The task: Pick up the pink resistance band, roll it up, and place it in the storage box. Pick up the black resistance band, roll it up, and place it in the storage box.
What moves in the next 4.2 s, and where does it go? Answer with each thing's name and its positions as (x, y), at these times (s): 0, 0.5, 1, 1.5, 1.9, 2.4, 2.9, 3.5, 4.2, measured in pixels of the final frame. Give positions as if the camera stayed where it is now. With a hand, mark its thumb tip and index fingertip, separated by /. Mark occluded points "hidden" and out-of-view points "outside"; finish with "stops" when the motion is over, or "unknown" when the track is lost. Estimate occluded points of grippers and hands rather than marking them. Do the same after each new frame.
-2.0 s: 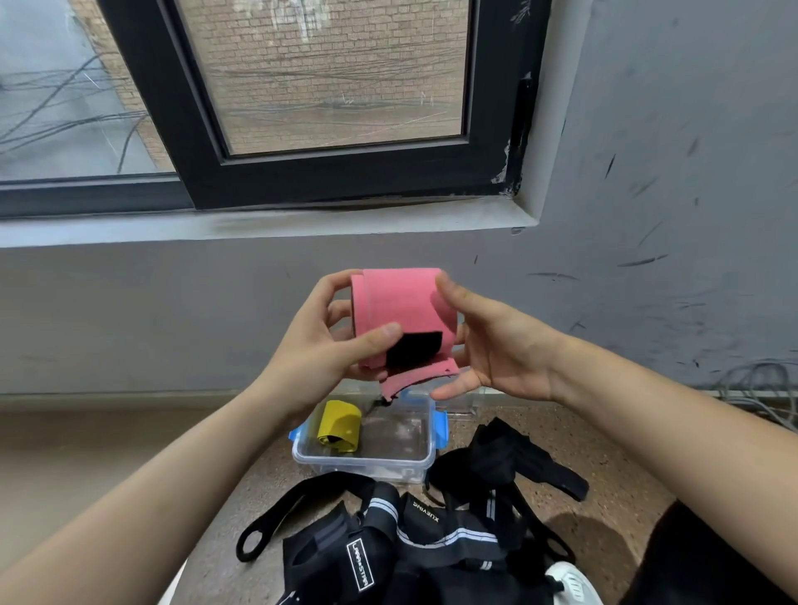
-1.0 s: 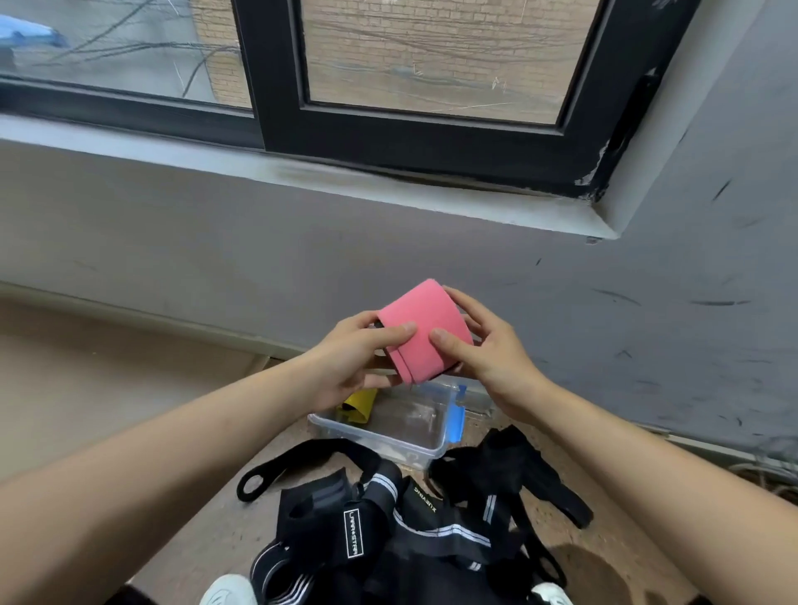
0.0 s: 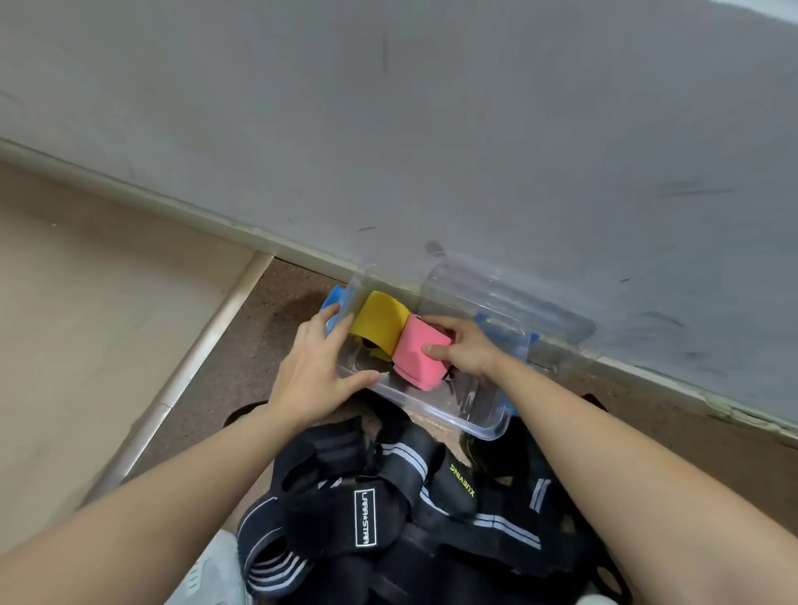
pink resistance band: (420, 353) (416, 351) (415, 342) (427, 358) (485, 444) stops
black band with grey stripes: (468, 521) (468, 521) (468, 521) (468, 521) (468, 521) (420, 507) (531, 525) outside (488, 583)
left hand: (381, 372)/(354, 313) (377, 373)/(366, 333) (376, 375)/(364, 345) (367, 375)/(355, 355) (391, 504)/(392, 447) (324, 500)/(329, 460) (517, 535)/(509, 477) (491, 548)/(496, 543) (464, 564)/(458, 491)
right hand: (425, 353)/(423, 323) (430, 345)/(436, 324) (420, 370)/(424, 323) (441, 376)/(435, 336) (478, 502)/(485, 468) (532, 552)/(528, 542) (556, 503)/(561, 513) (584, 553)/(585, 535) (561, 590)/(557, 572)

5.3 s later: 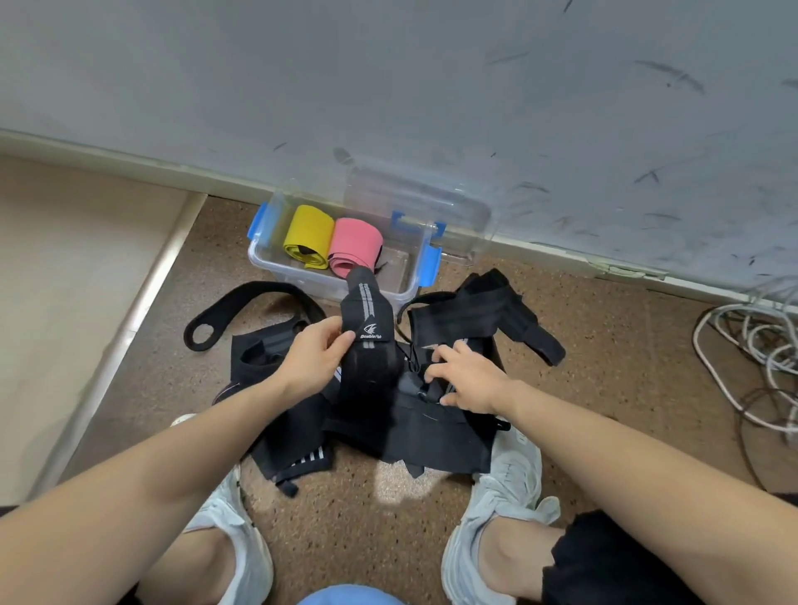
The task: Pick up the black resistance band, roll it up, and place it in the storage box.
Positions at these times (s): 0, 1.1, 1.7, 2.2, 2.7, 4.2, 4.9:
black band with grey stripes: (372, 349) (350, 285) (350, 122) (380, 88) (398, 107) (382, 88) (381, 56)
left hand: (350, 330)/(362, 334) (333, 268)/(343, 214) (305, 41)/outside outside outside outside outside
right hand: (443, 401)/(431, 380) (519, 190)/(532, 178) (591, 24)/outside (533, 14)/outside outside (408, 4)/outside (392, 29)/(413, 10)

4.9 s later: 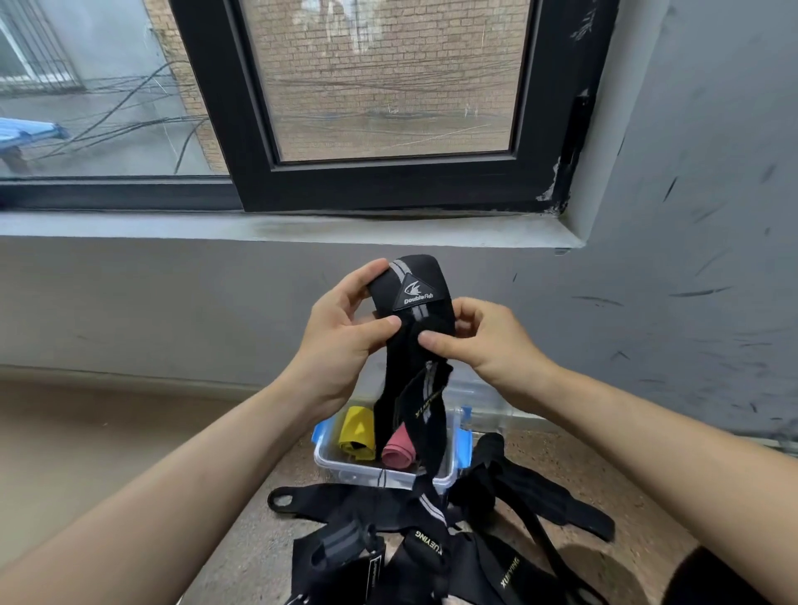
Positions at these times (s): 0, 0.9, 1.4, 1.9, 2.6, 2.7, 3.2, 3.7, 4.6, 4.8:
black band with grey stripes: (415, 343) (453, 393) (435, 403) (432, 393) (432, 399) (427, 395) (424, 381) (421, 374) (439, 386) (440, 382)
left hand: (393, 324)/(387, 267) (419, 365)/(431, 348) (408, 352)/(404, 333) (397, 321)/(407, 319) (411, 338)/(407, 325) (403, 330)/(398, 320) (426, 351)/(415, 324) (415, 340)/(405, 334) (422, 341)/(411, 296) (430, 334)/(425, 310)
right hand: (422, 342)/(430, 327) (459, 371)/(436, 354) (453, 386)/(458, 382) (435, 366)/(411, 311) (433, 355)/(426, 308) (434, 363)/(422, 304) (438, 354)/(427, 319) (435, 337)/(448, 307) (453, 340)/(444, 308) (456, 329)/(451, 301)

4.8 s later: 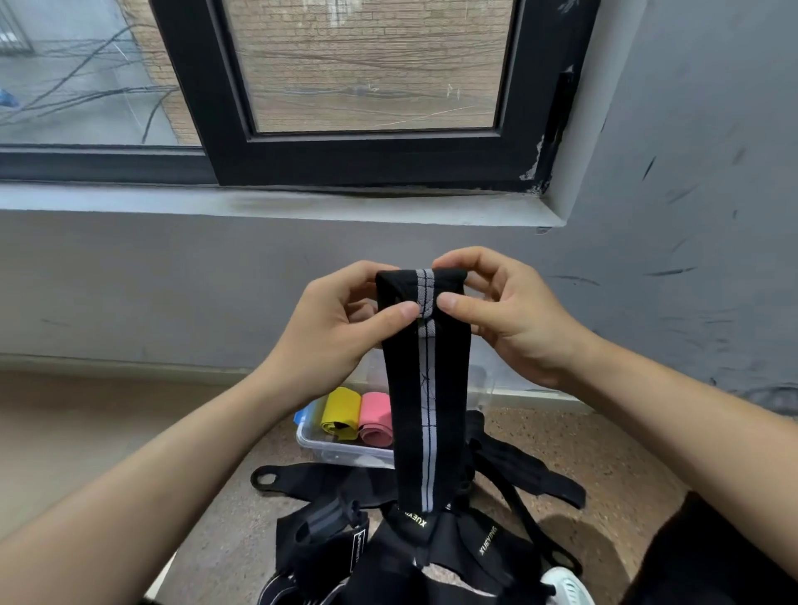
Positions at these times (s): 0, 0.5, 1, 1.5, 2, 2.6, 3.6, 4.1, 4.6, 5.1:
black band with grey stripes: (425, 355) (412, 352) (415, 347) (411, 346) (408, 342) (418, 346) (409, 348) (415, 359) (406, 363) (418, 349)
left hand: (416, 307)/(410, 283) (387, 290)/(399, 274) (422, 325)/(404, 262) (407, 311)/(404, 272) (406, 311)/(400, 275) (409, 309)/(415, 297) (407, 330)/(396, 266) (407, 294)/(414, 310) (415, 328)/(405, 290) (423, 335)/(410, 287)
right hand: (441, 302)/(437, 274) (441, 284)/(421, 268) (443, 294)/(429, 266) (427, 320)/(429, 279) (435, 296)/(418, 292) (438, 302)/(427, 278) (433, 307)/(414, 296) (430, 337)/(422, 294) (423, 320)/(406, 307) (437, 312)/(426, 286)

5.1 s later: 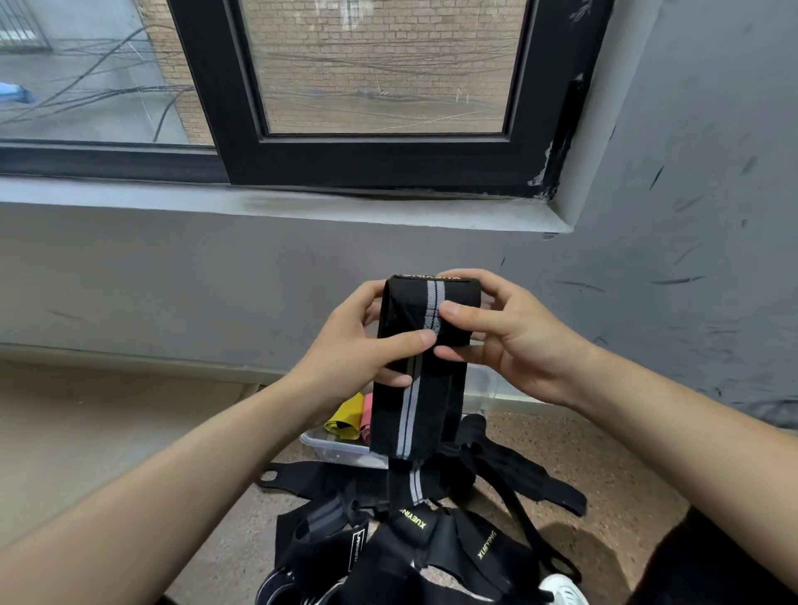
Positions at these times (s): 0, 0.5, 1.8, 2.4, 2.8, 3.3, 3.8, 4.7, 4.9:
black band with grey stripes: (423, 349) (428, 353) (424, 337) (424, 335) (429, 331) (422, 338) (416, 332) (410, 336) (412, 340)
left hand: (428, 335)/(416, 289) (417, 309)/(429, 311) (411, 317)/(420, 311) (418, 348)/(403, 295) (417, 324)/(420, 296) (416, 302)/(427, 311) (410, 313)/(409, 299) (407, 320)/(409, 318) (410, 345)/(403, 311)
right hand: (443, 313)/(433, 288) (433, 342)/(434, 289) (431, 343)/(431, 282) (444, 301)/(421, 308) (438, 312)/(430, 298) (428, 346)/(422, 294) (433, 306)/(407, 324) (432, 368)/(422, 282) (433, 352)/(423, 293)

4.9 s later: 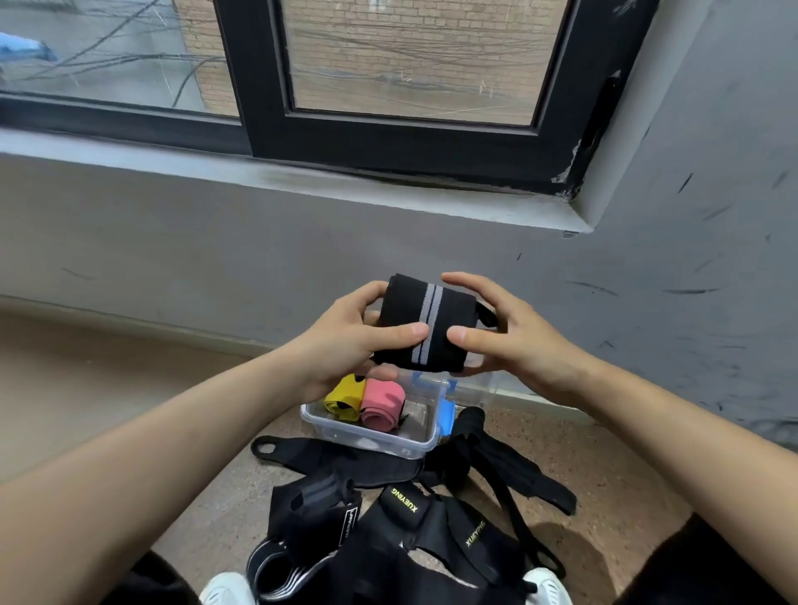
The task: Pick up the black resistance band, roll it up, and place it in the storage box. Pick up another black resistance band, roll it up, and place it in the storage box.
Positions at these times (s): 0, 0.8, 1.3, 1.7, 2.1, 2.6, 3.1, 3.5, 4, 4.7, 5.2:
black band with grey stripes: (426, 324) (406, 383) (396, 387) (418, 401) (419, 407) stops
black band with yellow lettering: (479, 538) (479, 538) (479, 538) (479, 538) (479, 538) (479, 538) (479, 538) (478, 540) (480, 512) (516, 475) (472, 421)
black band with yellow lettering: (401, 506) (401, 506) (401, 506) (401, 506) (401, 506) (401, 506) (401, 506) (401, 506) (402, 488) (332, 495) hidden
left hand: (425, 328)/(419, 295) (402, 397)/(400, 363) (398, 394)/(379, 381) (422, 406)/(400, 392) (424, 415)/(415, 395) (420, 418)/(421, 394) (386, 479)/(389, 473) (390, 521)/(407, 484) (394, 480)/(390, 478) (343, 447)/(330, 451) (457, 481)/(464, 467)
right hand: (448, 337)/(441, 278) (421, 397)/(409, 361) (434, 415)/(442, 380) (427, 420)/(439, 381) (429, 420)/(439, 382) (429, 420)/(438, 382) (466, 477)/(468, 451) (489, 570)/(491, 520) (494, 512)/(498, 504) (515, 457)/(509, 442) (482, 428)/(485, 380)

